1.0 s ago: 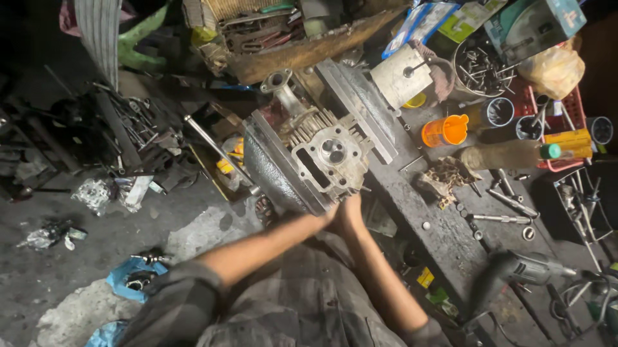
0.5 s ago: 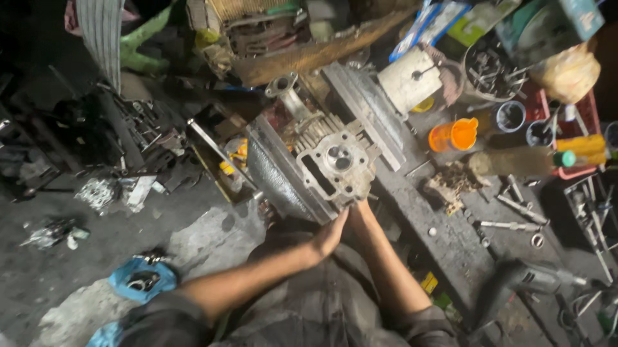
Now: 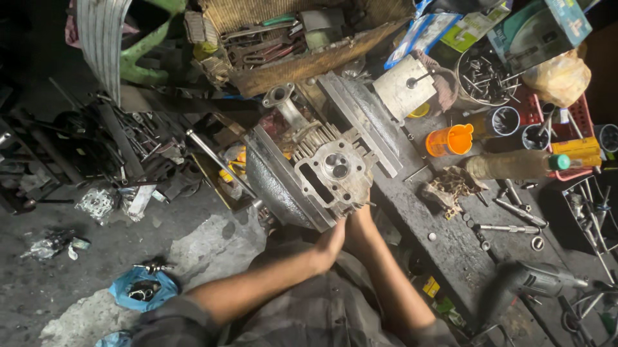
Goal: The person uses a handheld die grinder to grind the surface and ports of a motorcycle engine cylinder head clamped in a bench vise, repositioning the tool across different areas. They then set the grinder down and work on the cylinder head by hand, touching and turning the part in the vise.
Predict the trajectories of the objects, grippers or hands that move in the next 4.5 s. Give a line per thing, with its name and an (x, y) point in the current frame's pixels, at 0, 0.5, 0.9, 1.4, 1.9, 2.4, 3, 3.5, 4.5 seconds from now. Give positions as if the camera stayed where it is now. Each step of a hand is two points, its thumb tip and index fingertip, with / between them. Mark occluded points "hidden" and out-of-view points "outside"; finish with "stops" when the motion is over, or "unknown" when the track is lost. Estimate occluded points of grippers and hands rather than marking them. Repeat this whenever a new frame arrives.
thin metal rod: hidden hidden hidden hidden hidden hidden (293, 195) (310, 204) (355, 231)
left hand: (341, 201)/(345, 195) (338, 194)/(338, 187) (338, 196)/(337, 188) (325, 199)/(323, 191) (320, 217)/(319, 211) (296, 197)/(301, 202) (294, 200)/(300, 192) (308, 207)/(313, 195) (343, 204)/(352, 195)
right hand: (351, 185)/(340, 177) (350, 192)/(341, 182) (347, 193)/(343, 182) (337, 192)/(332, 180) (448, 213)/(455, 208) (505, 159)/(512, 147) (531, 172)/(553, 151) (378, 213)/(382, 184) (346, 180)/(342, 139)

